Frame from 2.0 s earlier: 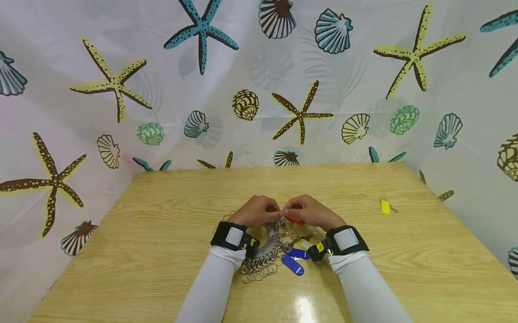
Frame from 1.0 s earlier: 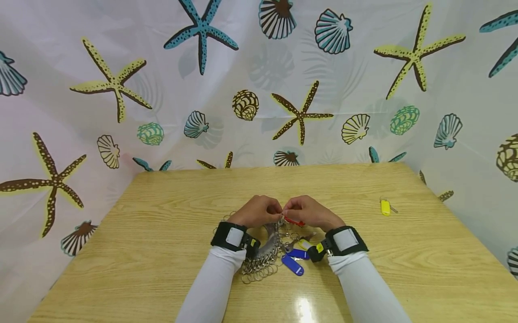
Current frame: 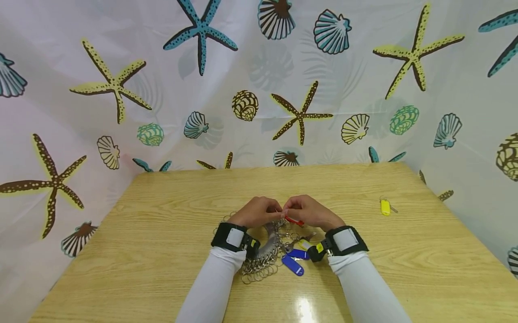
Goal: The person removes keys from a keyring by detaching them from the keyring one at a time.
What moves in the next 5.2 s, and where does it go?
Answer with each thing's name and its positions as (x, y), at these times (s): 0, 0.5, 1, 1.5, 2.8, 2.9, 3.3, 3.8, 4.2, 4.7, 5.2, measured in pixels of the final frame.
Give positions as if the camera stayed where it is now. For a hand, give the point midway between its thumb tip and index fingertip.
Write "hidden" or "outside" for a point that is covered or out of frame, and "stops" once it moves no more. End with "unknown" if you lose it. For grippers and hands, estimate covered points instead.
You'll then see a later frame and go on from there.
key with red tag: (295, 221) (294, 221) (294, 221) (295, 222) (295, 221) (295, 222) (296, 221) (310, 212) (330, 203) (356, 196) (368, 205)
right hand: (285, 211) (285, 210) (284, 211) (284, 211) (285, 210) (285, 210) (287, 208) (301, 198) (322, 192) (345, 185) (360, 192)

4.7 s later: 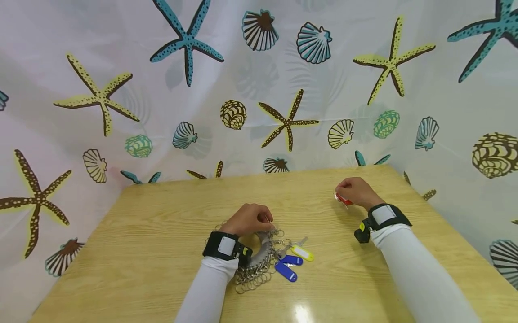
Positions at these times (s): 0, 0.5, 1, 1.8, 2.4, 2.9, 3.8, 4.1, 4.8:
key with red tag: (343, 199) (356, 207) stops
key with yellow tag: (302, 252) (302, 252) (302, 252) (302, 252) (302, 252) (302, 252) (296, 240) (294, 236) (295, 230)
right hand: (334, 188) (348, 195) (349, 197) (340, 189) (304, 196) (288, 220) (288, 232) (284, 225) (283, 218)

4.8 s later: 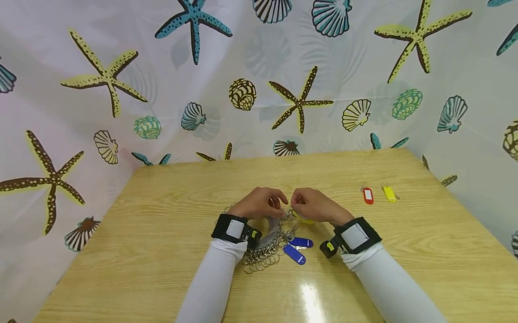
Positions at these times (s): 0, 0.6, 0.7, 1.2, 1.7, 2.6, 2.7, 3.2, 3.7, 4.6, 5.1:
key with yellow tag: (304, 217) (296, 214) (296, 214) (296, 214) (296, 213) (294, 213) (295, 213) (300, 214) stops

